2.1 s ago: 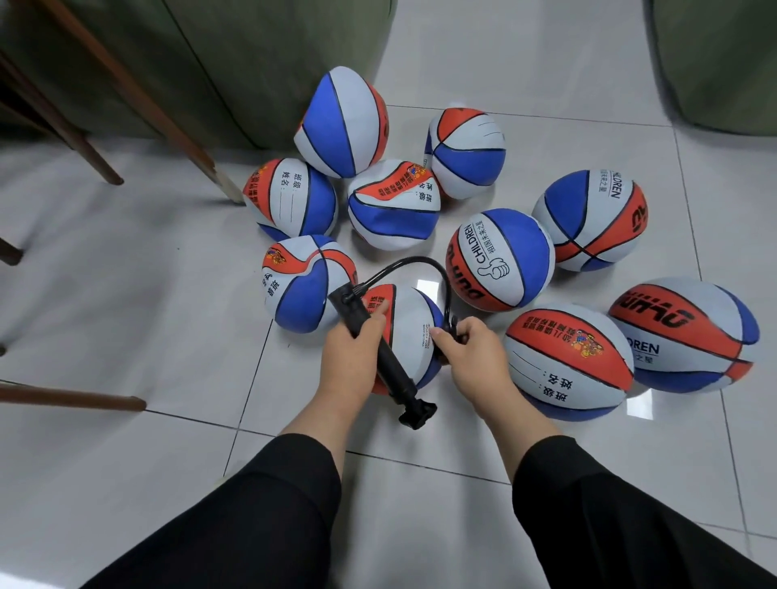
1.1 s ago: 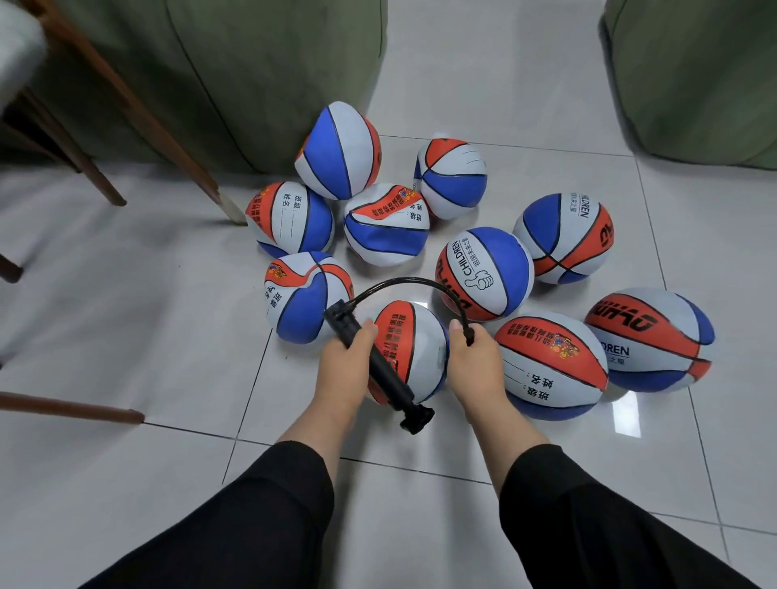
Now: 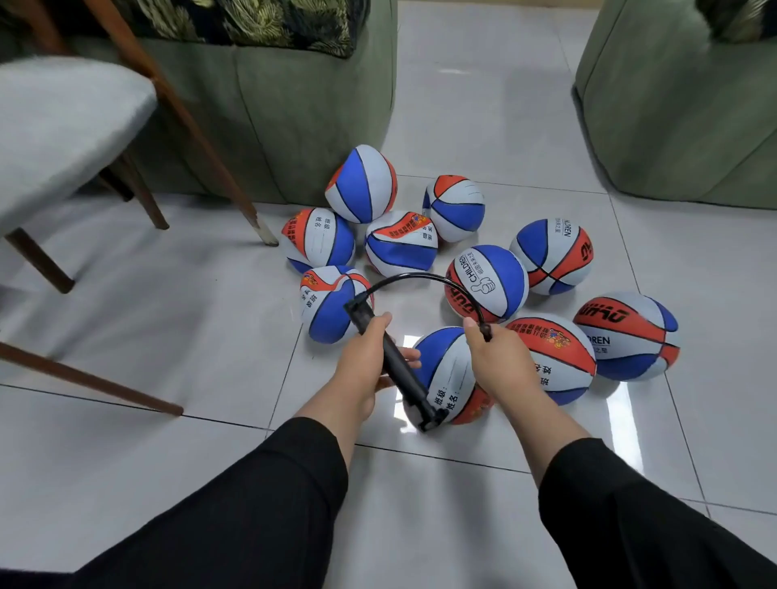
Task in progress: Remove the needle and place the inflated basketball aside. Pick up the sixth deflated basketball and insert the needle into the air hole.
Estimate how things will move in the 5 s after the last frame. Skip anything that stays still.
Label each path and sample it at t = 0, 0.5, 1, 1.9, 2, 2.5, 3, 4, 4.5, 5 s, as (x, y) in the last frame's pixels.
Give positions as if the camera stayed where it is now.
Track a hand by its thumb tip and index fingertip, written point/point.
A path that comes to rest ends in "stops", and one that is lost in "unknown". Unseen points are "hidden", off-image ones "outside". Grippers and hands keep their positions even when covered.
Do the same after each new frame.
black hand pump with hose: (396, 363) (341, 332) (357, 325) (397, 325) (400, 323) (391, 355) (391, 310) (545, 235) (506, 241) (478, 239)
red, white and blue basketball: (333, 304) (333, 304) (333, 304) (333, 304) (335, 299) (336, 301) (338, 238) (435, 89) (406, 84) (412, 69)
left hand: (390, 315)/(393, 335) (323, 283)/(338, 300) (334, 288)/(346, 296) (309, 274)/(284, 293) (329, 284)/(289, 280) (339, 327)/(319, 294) (337, 233)/(309, 221) (373, 74)/(402, 122) (351, 42)/(374, 108) outside/(337, 34)
right hand: (468, 314)/(473, 348) (446, 264)/(462, 264) (444, 281)/(425, 305) (399, 249)/(405, 243) (403, 249)/(407, 236) (398, 291)/(403, 279) (412, 227)/(411, 219) (568, 41)/outside (527, 14)/outside outside

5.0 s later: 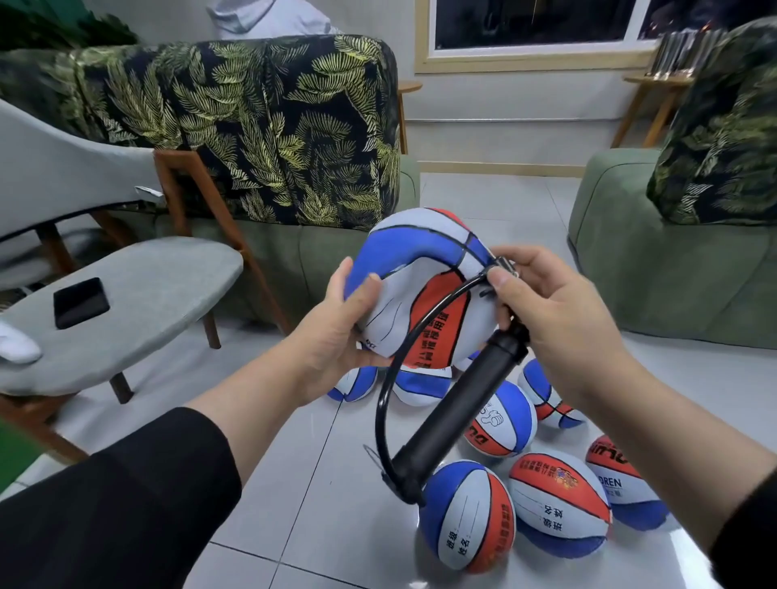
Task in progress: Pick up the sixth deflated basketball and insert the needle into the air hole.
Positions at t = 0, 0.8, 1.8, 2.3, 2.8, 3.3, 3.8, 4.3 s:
black hand pump with hose: (459, 409) (469, 424) (456, 421) (474, 415) (478, 430) (484, 435) (483, 437) (501, 434)
red, white and blue basketball: (420, 288) (419, 288) (400, 263) (398, 277) (398, 289) (385, 279) (386, 283) (377, 272)
left hand: (388, 271)/(375, 265) (376, 290)/(403, 305) (353, 296)/(394, 305) (348, 301)/(377, 306) (359, 285)/(375, 294) (343, 278)/(351, 282) (343, 280)/(351, 282) (336, 267)/(327, 264)
right hand: (492, 272)/(483, 256) (483, 288)/(472, 271) (473, 288)/(463, 265) (488, 276)/(482, 232) (475, 301)/(465, 274) (480, 295)/(459, 275) (474, 301)/(460, 284) (475, 297)/(463, 289)

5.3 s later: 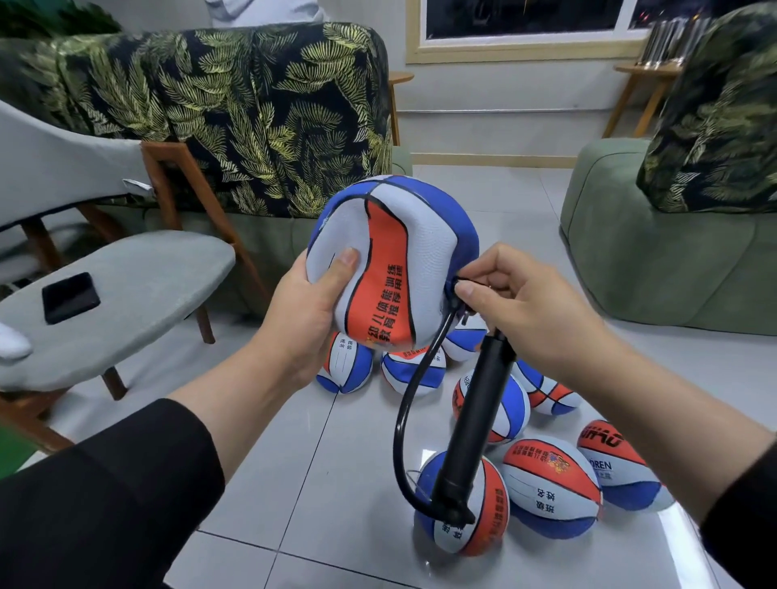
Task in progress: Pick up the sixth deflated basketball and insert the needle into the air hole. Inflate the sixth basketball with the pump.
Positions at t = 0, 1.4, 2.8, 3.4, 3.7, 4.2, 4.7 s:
black hand pump with hose: (475, 419) (417, 427) (405, 420) (385, 445) (369, 445) (381, 458) (382, 443)
red, white and blue basketball: (392, 262) (327, 430) (318, 460) stops
left hand: (356, 248)/(356, 236) (302, 424)/(312, 414) (391, 392)/(395, 401) (377, 404)/(377, 411) (366, 405)/(366, 410) (374, 419)/(380, 428) (376, 409)/(381, 414)
right hand: (460, 286)/(460, 285) (446, 370)/(452, 372) (440, 423)/(428, 448) (430, 450)/(420, 492) (376, 497)/(397, 526) (424, 465)/(421, 483) (414, 458)/(421, 470)

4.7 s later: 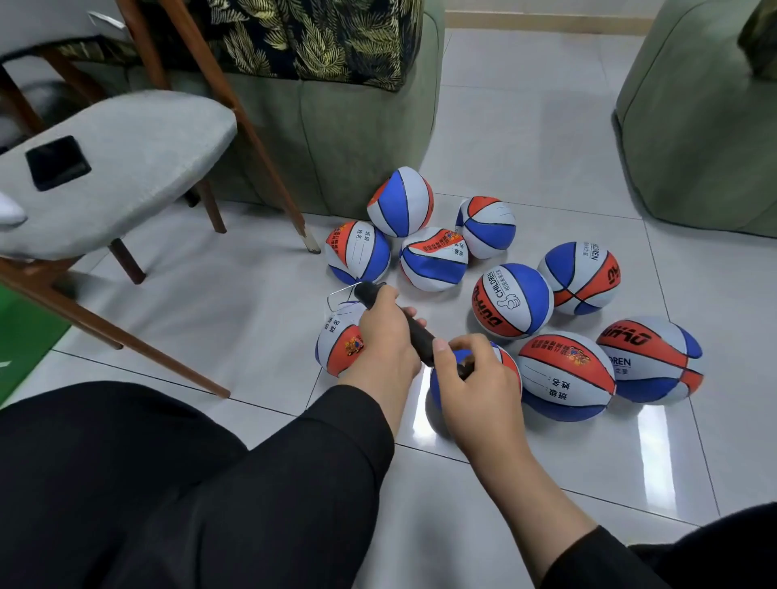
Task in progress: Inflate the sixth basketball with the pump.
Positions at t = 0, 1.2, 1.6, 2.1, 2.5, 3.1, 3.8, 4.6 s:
black hand pump with hose: (406, 324) (412, 322) (412, 321) (419, 338) (403, 322) (384, 314) (391, 313) (421, 327)
left hand: (400, 292)/(404, 298) (406, 289)/(406, 298) (401, 279)/(404, 287) (408, 305)/(413, 316) (391, 281)/(392, 291) (374, 276)/(374, 287) (381, 276)/(380, 286) (410, 289)/(414, 301)
right hand: (441, 338)/(448, 350) (460, 328)/(453, 334) (465, 335)/(453, 346) (470, 330)/(458, 338) (470, 331)/(458, 340) (464, 331)/(456, 336) (473, 326)/(463, 334) (477, 320)/(467, 325)

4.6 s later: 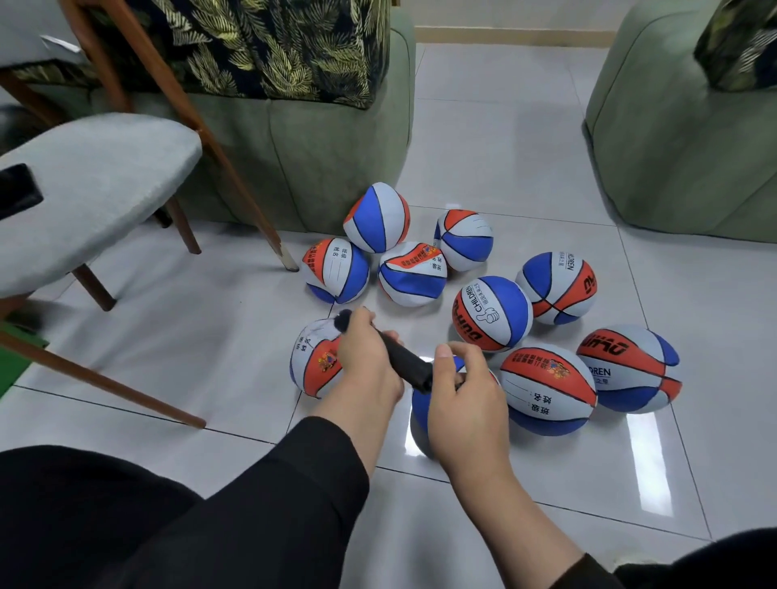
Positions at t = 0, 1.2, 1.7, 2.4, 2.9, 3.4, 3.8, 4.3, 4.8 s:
black hand pump with hose: (393, 353) (383, 346) (355, 332) (354, 327) (381, 340) (395, 357) (362, 332) (364, 348) (391, 352)
left hand: (383, 312)/(387, 325) (376, 304)/(378, 316) (344, 290)/(345, 302) (344, 285)/(344, 296) (365, 297)/(368, 308) (380, 317)/(386, 330) (349, 289)/(352, 300) (355, 308)/(356, 320) (378, 308)/(387, 321)

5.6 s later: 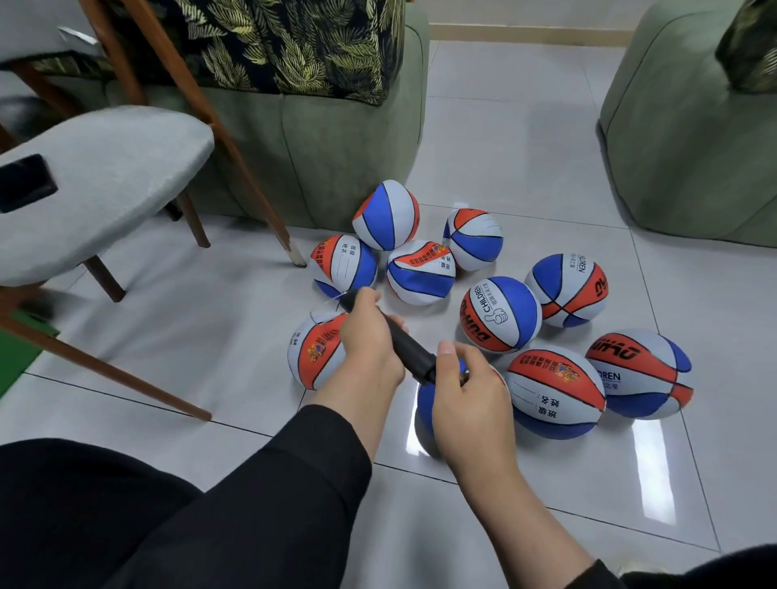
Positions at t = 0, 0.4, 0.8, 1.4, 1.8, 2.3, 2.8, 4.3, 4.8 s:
black hand pump with hose: (396, 339) (401, 352) (372, 330) (391, 334) (410, 349) (388, 338) (375, 339) (377, 332) (395, 341)
left hand: (384, 293)/(390, 307) (387, 311)/(393, 325) (361, 286)/(363, 298) (382, 292)/(384, 304) (400, 305)/(406, 320) (381, 295)/(383, 307) (369, 297)/(367, 308) (367, 289)/(369, 302) (384, 297)/(387, 311)
right hand: (451, 343)/(437, 352) (465, 347)/(447, 355) (456, 343)/(441, 349) (456, 343)/(442, 353) (467, 347)/(450, 358) (465, 349)/(450, 360) (456, 348)/(443, 360) (474, 350)/(454, 364) (463, 349)/(446, 369)

